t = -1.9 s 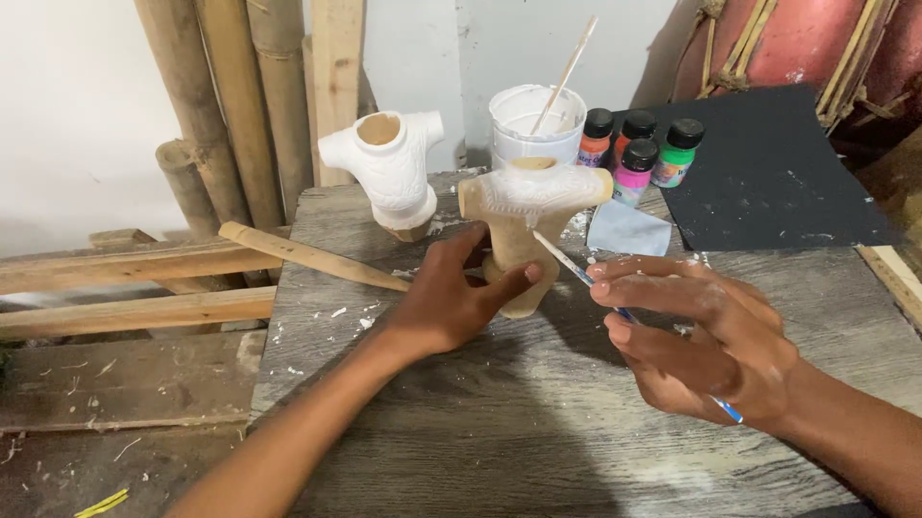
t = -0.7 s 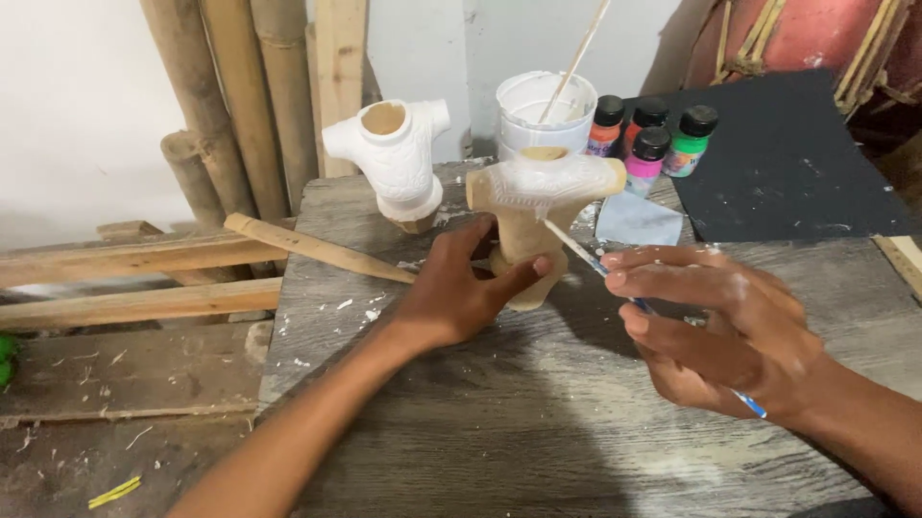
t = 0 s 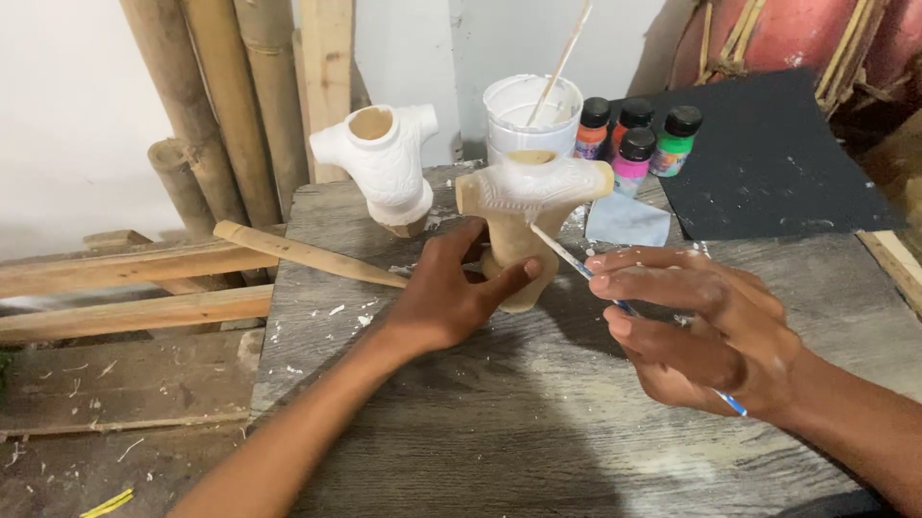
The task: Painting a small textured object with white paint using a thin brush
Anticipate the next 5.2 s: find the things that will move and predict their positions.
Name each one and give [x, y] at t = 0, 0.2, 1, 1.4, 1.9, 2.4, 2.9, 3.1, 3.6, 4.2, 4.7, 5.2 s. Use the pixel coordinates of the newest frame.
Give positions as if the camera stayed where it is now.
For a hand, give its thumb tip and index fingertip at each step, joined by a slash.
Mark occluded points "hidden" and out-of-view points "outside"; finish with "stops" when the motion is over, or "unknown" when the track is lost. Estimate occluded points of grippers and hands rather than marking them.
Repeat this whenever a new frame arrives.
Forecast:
thin blue-handled paintbrush: [637, 318] [636, 317] [639, 315] [633, 306] [626, 316] [629, 313] [619, 323] [618, 316] [622, 302] [610, 313] [619, 305] [623, 301]
left hand: [535, 264]/[514, 260] [535, 265]/[510, 266] [535, 265]/[511, 268] [538, 266]/[515, 267] [539, 269]/[524, 261] [538, 268]/[516, 263] [543, 266]/[522, 270] [536, 265]/[511, 271] [533, 259]/[492, 271] [530, 260]/[506, 265] [532, 259]/[505, 269] [534, 261]/[491, 273]
right hand: [616, 312]/[619, 326] [611, 315]/[611, 322] [618, 311]/[617, 320] [611, 306]/[614, 311] [615, 318]/[605, 323] [614, 314]/[603, 323] [597, 322]/[600, 325] [593, 321]/[597, 320] [612, 308]/[596, 319] [588, 306]/[584, 315] [603, 293]/[590, 320] [590, 297]/[592, 315]

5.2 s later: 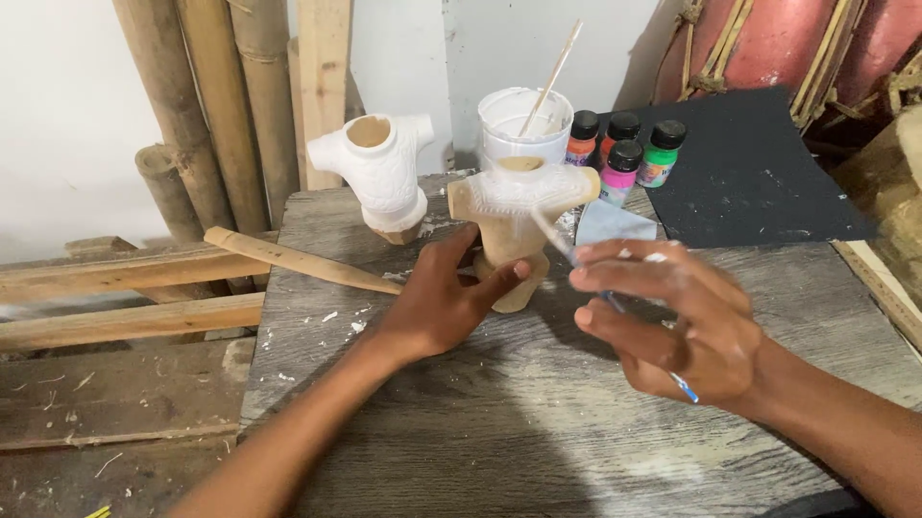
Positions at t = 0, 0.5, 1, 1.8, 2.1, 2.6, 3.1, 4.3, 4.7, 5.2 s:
thin blue-handled paintbrush: [614, 304] [618, 304] [604, 308] [598, 318] [603, 312] [589, 325] [586, 328] [640, 288] [624, 301] [654, 292]
left hand: [527, 266]/[485, 278] [528, 267]/[483, 278] [527, 270]/[491, 280] [527, 268]/[491, 281] [528, 268]/[495, 276] [528, 269]/[501, 279] [525, 269]/[500, 273] [532, 264]/[509, 245] [531, 270]/[512, 238] [531, 270]/[518, 235]
right hand: [582, 300]/[585, 316] [606, 308]/[587, 313] [585, 313]/[576, 320] [573, 324]/[565, 335] [581, 304]/[569, 334] [559, 333]/[559, 342] [559, 336]/[555, 348] [630, 291]/[621, 302] [613, 298]/[610, 313] [654, 273]/[631, 298]

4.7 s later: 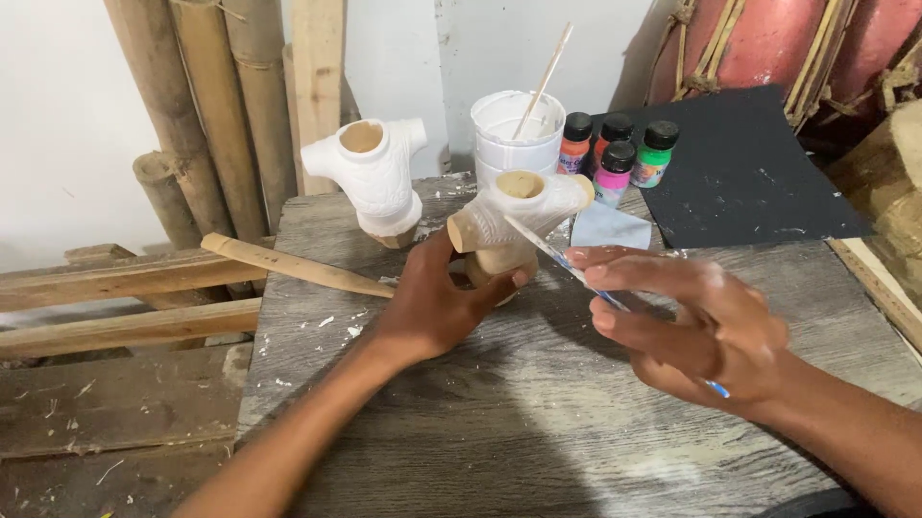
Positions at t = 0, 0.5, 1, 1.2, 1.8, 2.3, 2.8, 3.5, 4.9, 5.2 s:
thin blue-handled paintbrush: [615, 304] [644, 294] [629, 305] [613, 308] [652, 297] [644, 311] [610, 322] [626, 323] [678, 286] [689, 280]
right hand: [605, 300]/[600, 316] [644, 274]/[621, 300] [621, 303]/[608, 310] [597, 322]/[593, 319] [635, 285]/[623, 301] [632, 300]/[616, 313] [599, 320]/[587, 334] [607, 307]/[609, 323] [652, 271]/[659, 280] [669, 257]/[671, 271]

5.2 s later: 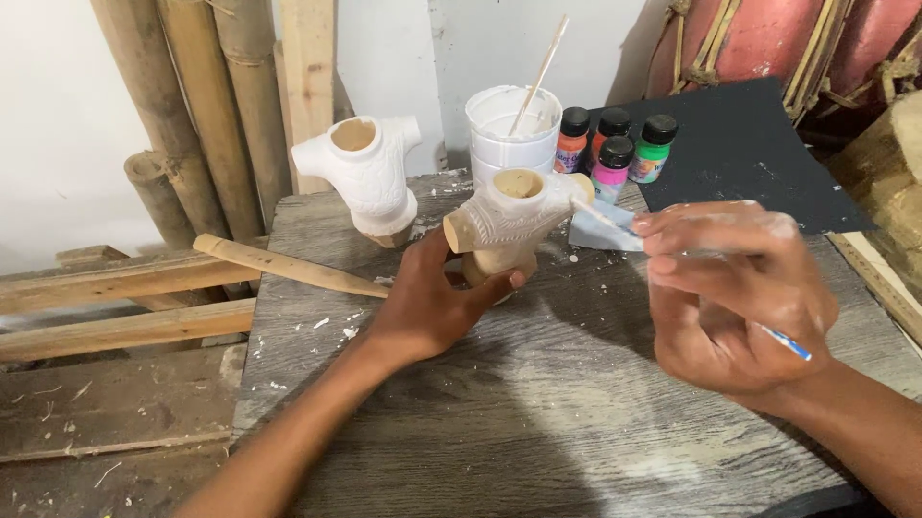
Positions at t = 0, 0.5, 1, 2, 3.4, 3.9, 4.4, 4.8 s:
thin blue-handled paintbrush: [690, 278] [692, 261] [695, 248] [691, 269] [642, 309] [616, 319] [603, 334] [620, 325]
right hand: [669, 255]/[671, 269] [669, 239]/[674, 257] [676, 237]/[692, 232] [667, 248]/[680, 255] [616, 306]/[615, 302] [596, 307]/[600, 323] [602, 331]/[585, 346] [598, 321]/[602, 325]

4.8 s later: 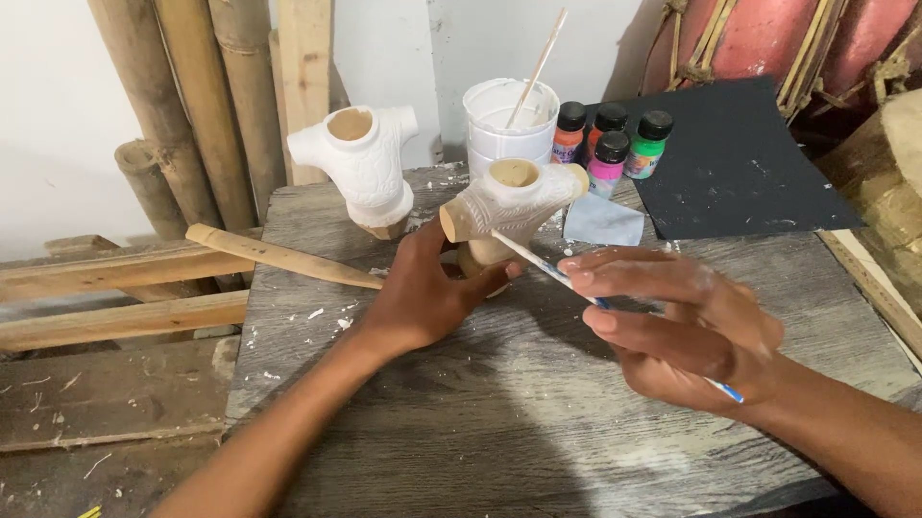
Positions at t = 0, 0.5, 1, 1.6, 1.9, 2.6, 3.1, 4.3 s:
thin blue-handled paintbrush: [617, 315] [596, 284] [693, 271] [650, 272] [647, 286] [646, 285] [635, 286] [527, 54]
right hand: [594, 312]/[599, 314] [601, 273]/[577, 295] [676, 266]/[668, 258] [630, 259]/[621, 260] [622, 282]/[623, 279] [624, 284]/[621, 274] [611, 287]/[608, 278] [531, 54]/[516, 93]

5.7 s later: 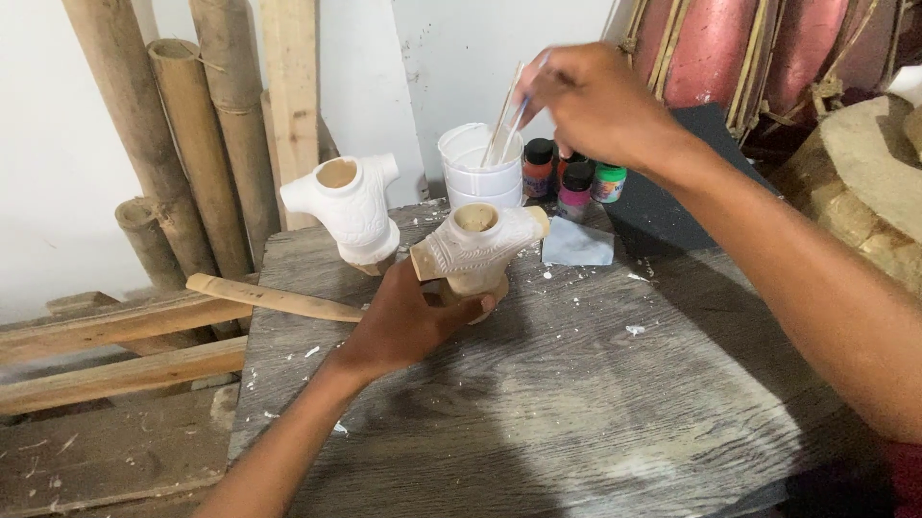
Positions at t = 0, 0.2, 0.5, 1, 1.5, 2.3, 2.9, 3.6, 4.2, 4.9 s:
thin blue-handled paintbrush: [524, 104] [503, 123] [488, 135] [532, 79] [533, 105] [559, 165] [570, 192] [589, 186] [619, 192] [613, 240]
left hand: [493, 300]/[492, 264] [497, 299]/[498, 269] [493, 300]/[492, 267] [497, 300]/[499, 265] [502, 307]/[489, 257] [492, 289]/[471, 246] [496, 284]/[472, 243] [494, 285]/[470, 274] [498, 286]/[475, 282] [498, 289]/[483, 279]
right hand: [522, 76]/[524, 111] [504, 115]/[494, 150] [512, 139]/[493, 168] [577, 26]/[554, 56] [558, 85]/[561, 92] [605, 156]/[602, 157] [597, 181]/[596, 179] [609, 183]/[620, 174] [608, 195]/[649, 181] [586, 240]/[628, 243]

